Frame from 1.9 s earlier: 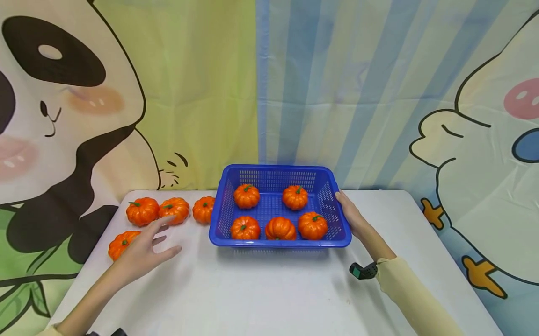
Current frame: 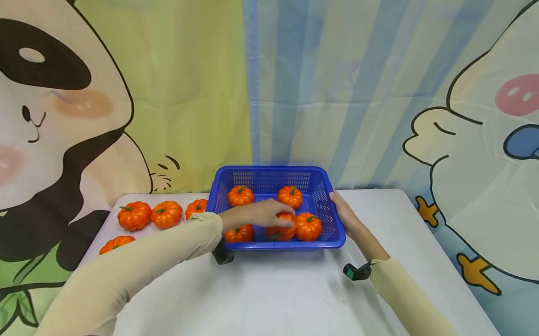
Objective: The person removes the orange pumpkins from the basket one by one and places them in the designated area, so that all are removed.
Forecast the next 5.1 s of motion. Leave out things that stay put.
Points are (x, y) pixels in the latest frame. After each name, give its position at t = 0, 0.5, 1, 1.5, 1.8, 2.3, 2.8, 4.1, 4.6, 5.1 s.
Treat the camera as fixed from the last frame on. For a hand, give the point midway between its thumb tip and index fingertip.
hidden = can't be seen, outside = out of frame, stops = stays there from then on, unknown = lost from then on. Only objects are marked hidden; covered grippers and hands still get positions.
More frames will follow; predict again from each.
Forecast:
orange pumpkin: (281, 227) (199, 218) (154, 240) (159, 241) (159, 245) (160, 245) (155, 245) (156, 246) (159, 245) (162, 248)
left hand: (293, 219) (201, 206) (147, 230) (149, 232) (151, 232) (149, 233) (151, 242) (154, 245) (157, 243) (161, 248)

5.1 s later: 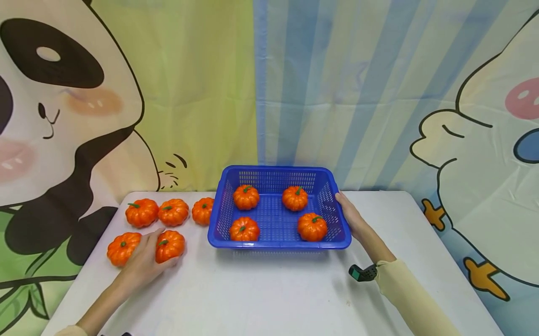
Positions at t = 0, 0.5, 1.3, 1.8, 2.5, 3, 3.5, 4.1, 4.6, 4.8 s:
orange pumpkin: (295, 198) (295, 198) (295, 198) (295, 198) (297, 199) (298, 198) (299, 199) (299, 199) (298, 194) (286, 183)
left hand: (168, 245) (181, 251) (213, 274) (274, 264) (297, 196) (298, 198) (298, 198) (297, 198) (296, 191) (282, 181)

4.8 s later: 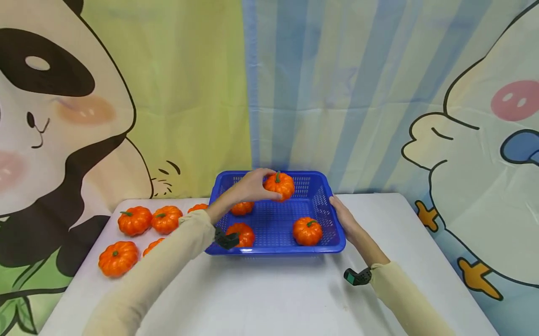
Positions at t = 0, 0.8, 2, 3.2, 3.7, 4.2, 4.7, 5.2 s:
orange pumpkin: (280, 187) (166, 225) (191, 263) (196, 258) stops
left hand: (276, 186) (163, 225) (190, 261) (184, 250) (184, 252) (223, 210) (245, 202) (246, 204)

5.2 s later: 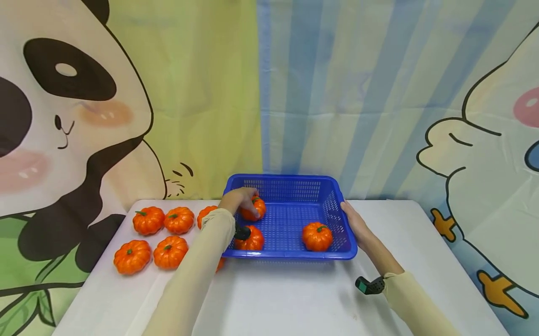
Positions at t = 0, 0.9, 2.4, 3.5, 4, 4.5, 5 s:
orange pumpkin: (253, 208) (234, 201) (145, 300) hidden (102, 308) stops
left hand: (256, 207) (234, 199) (144, 294) unknown

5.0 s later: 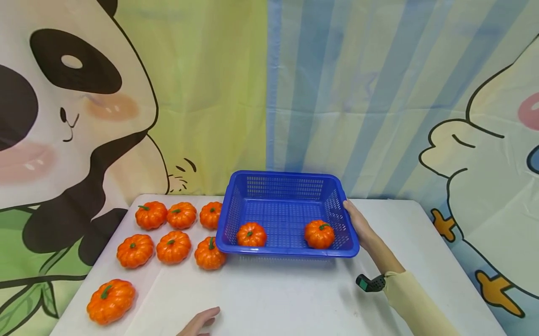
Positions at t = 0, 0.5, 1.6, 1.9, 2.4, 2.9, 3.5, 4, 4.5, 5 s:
orange pumpkin: (252, 235) (252, 235) (257, 230) (254, 210) (220, 236) (174, 276) (168, 294) (184, 295) stops
left hand: (218, 328) (247, 262) (260, 231) (257, 210) (217, 231) (166, 269) (160, 293) unknown

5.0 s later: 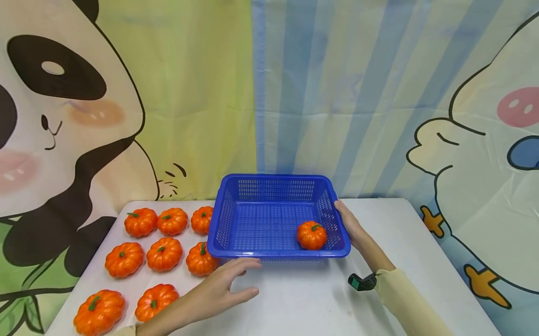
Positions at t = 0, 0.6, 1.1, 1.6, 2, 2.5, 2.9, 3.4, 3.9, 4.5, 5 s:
orange pumpkin: (312, 235) (312, 235) (312, 235) (312, 236) (313, 236) (307, 228) (282, 189) (180, 218) (196, 277) (205, 303) (206, 306)
left hand: (258, 280) (285, 217) (293, 195) (311, 234) (313, 236) (307, 228) (280, 188) (176, 217) (193, 277) (204, 307) (205, 310)

